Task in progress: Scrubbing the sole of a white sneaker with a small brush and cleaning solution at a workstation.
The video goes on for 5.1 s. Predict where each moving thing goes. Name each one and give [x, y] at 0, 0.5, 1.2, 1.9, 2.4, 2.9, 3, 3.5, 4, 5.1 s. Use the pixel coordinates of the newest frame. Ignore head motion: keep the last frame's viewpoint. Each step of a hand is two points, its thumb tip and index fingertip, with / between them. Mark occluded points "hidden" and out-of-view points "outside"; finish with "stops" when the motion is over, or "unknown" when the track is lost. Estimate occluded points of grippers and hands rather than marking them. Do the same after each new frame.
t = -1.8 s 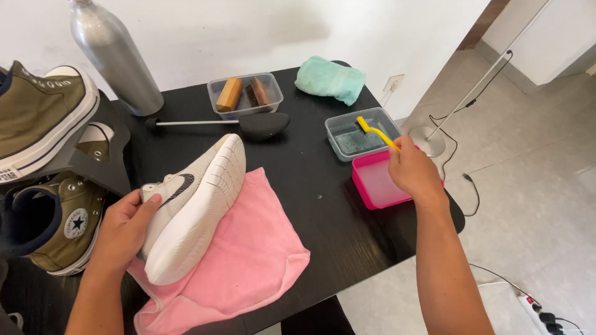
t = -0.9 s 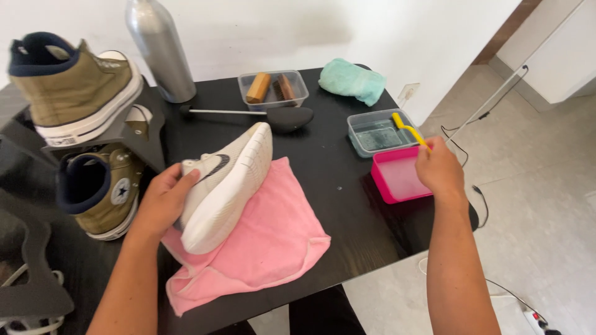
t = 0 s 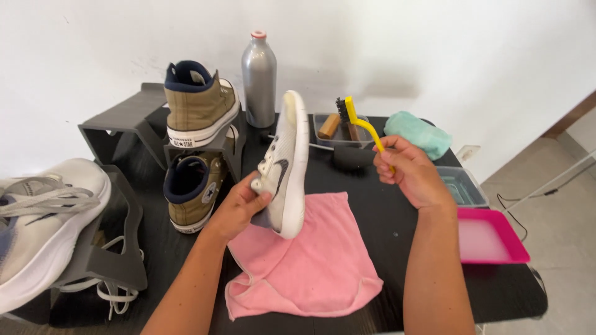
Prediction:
white Nike sneaker: [285, 169] [291, 182] [271, 183] [269, 181] [268, 182] [263, 186] [263, 185] [270, 187] [274, 184] [280, 184]
small yellow brush: [367, 127] [346, 147] [315, 156] [312, 169] [314, 160] [321, 183] [321, 167] [316, 149] [311, 147] [310, 170]
left hand: [276, 194]/[278, 186] [253, 215]/[262, 193] [232, 178]/[250, 179] [218, 196]/[235, 196] [217, 197]/[236, 197] [219, 200]/[240, 199] [218, 201]/[239, 200] [213, 203]/[237, 201] [212, 205]/[239, 204] [227, 170]/[264, 173]
right hand: [383, 154]/[377, 148] [365, 161]/[359, 162] [338, 167]/[338, 170] [324, 175]/[313, 166] [329, 164]/[315, 156] [329, 189]/[320, 187] [328, 171]/[319, 166] [326, 157]/[314, 144] [322, 154]/[312, 141] [322, 175]/[307, 164]

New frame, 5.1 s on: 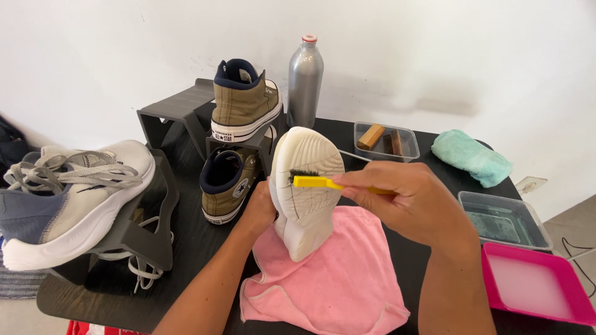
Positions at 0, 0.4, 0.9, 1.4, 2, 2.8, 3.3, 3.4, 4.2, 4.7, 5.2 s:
white Nike sneaker: [306, 194] [307, 195] [320, 193] [316, 188] [311, 183] [314, 186] [312, 188] [313, 187] [309, 184] [305, 182] [301, 180]
small yellow brush: [337, 184] [344, 191] [353, 162] [353, 159] [336, 162] [341, 154] [336, 182] [340, 161] [338, 184] [344, 201] [329, 185]
left hand: [256, 172]/[292, 180] [260, 153]/[308, 155] [299, 126]/[334, 161] [283, 125]/[333, 164] [275, 110]/[335, 154] [273, 116]/[323, 162] [269, 114]/[330, 145] [271, 113]/[334, 146] [266, 110]/[328, 142] [260, 109]/[321, 134] [255, 106]/[315, 128]
right hand: [350, 192]/[335, 178] [355, 199]/[338, 186] [366, 172]/[357, 159] [363, 168]/[352, 155] [346, 169]/[338, 159] [353, 163]/[346, 152] [347, 191]/[336, 176] [353, 172]/[343, 158] [345, 190]/[335, 184] [350, 203]/[344, 205] [332, 188]/[332, 188]

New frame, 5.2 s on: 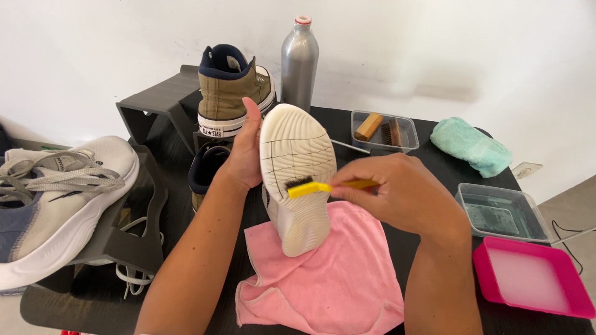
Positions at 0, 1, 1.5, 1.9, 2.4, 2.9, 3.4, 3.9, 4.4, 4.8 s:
white Nike sneaker: [298, 180] [304, 183] [313, 185] [313, 187] [316, 188] [310, 186] [307, 188] [300, 184] stops
small yellow brush: [329, 187] [321, 176] [346, 170] [354, 147] [365, 141] [361, 154] [361, 168] [357, 190] [322, 200] [329, 208]
left hand: [245, 100]/[312, 123] [262, 100]/[330, 133] [285, 105]/[325, 133] [295, 109]/[336, 145] [300, 110]/[334, 137] [287, 108]/[330, 135] [284, 111]/[335, 141] [277, 104]/[321, 126] [275, 105]/[311, 121] [273, 104]/[306, 120]
right hand: [331, 190]/[332, 189] [329, 182]/[322, 180] [357, 177]/[342, 165] [363, 154]/[354, 139] [374, 148]/[365, 136] [370, 164]/[360, 150] [365, 178]/[352, 167] [359, 197]/[351, 198] [323, 208]/[319, 203] [331, 205]/[327, 211]

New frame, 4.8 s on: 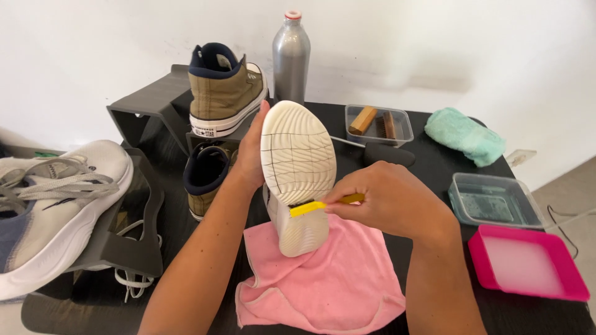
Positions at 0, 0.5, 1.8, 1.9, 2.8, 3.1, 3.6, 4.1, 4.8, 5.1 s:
white Nike sneaker: [297, 178] [296, 177] [304, 180] [307, 182] [305, 172] [314, 180] [303, 174] [300, 173] stops
small yellow brush: [325, 204] [333, 211] [344, 185] [343, 165] [334, 183] [344, 186] [318, 200] [324, 207] [306, 222] [314, 246]
left hand: [265, 102]/[299, 117] [271, 100]/[306, 117] [277, 107]/[303, 125] [281, 109]/[305, 129] [271, 125]/[266, 161] [278, 114]/[279, 157] [276, 107]/[304, 119] [269, 104]/[302, 112] [249, 104]/[290, 115] [260, 105]/[277, 127]
right hand: [327, 201]/[323, 207] [346, 213]/[336, 214] [346, 191]/[344, 187] [344, 169]/[343, 165] [334, 194]/[333, 184] [347, 200]/[348, 190] [314, 206]/[317, 205] [321, 213]/[325, 214] [309, 226]/[308, 230] [315, 251]/[320, 253]

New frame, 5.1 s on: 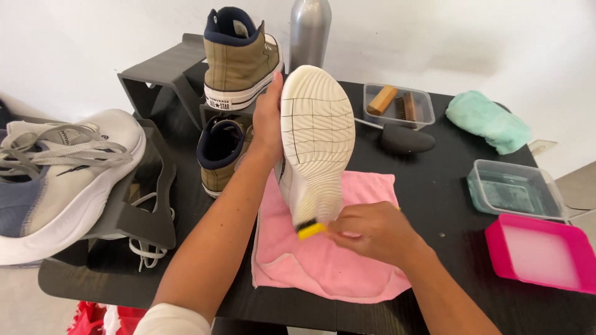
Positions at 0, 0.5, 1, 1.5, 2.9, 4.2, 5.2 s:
white Nike sneaker: [315, 149] [314, 149] [313, 149] [313, 149] [344, 168] [350, 169] [330, 168]
small yellow brush: [330, 227] [350, 207] [349, 227] [349, 221] [371, 206] [402, 187] [523, 192]
left hand: [280, 78]/[296, 103] [281, 78]/[295, 102] [283, 80]/[291, 104] [283, 83]/[297, 103] [325, 99]/[336, 138] [332, 98]/[337, 141] [309, 99]/[304, 135]
right hand: [330, 232]/[335, 235] [350, 212]/[353, 213] [354, 230]/[349, 233] [352, 224]/[349, 227] [367, 210]/[371, 209] [394, 190]/[401, 184] [535, 199]/[528, 195]

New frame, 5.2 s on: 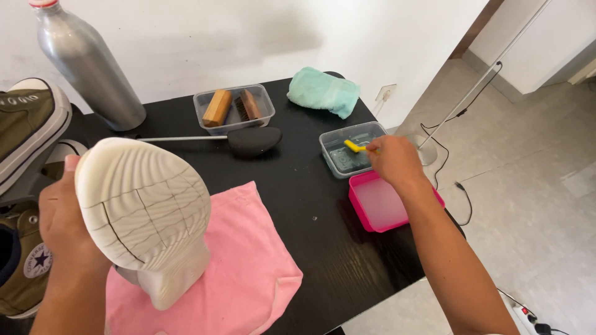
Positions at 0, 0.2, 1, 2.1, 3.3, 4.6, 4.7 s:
white Nike sneaker: [151, 221] [152, 223] [154, 225] [160, 223] [171, 298] [168, 291] [167, 290]
small yellow brush: [363, 149] [345, 152] [370, 147] [183, 176] [205, 218] [200, 227] [202, 221]
left hand: [73, 158]/[86, 204] [81, 161]/[86, 219] [80, 162]/[81, 223] [81, 148]/[121, 180] [134, 205]/[173, 221] [140, 207]/[175, 219] [140, 207]/[174, 219]
right hand: [371, 151]/[368, 149] [354, 156]/[349, 154] [379, 153]/[376, 152] [210, 188]/[179, 166] [213, 224]/[203, 217] [203, 232]/[197, 229] [205, 227]/[199, 221]

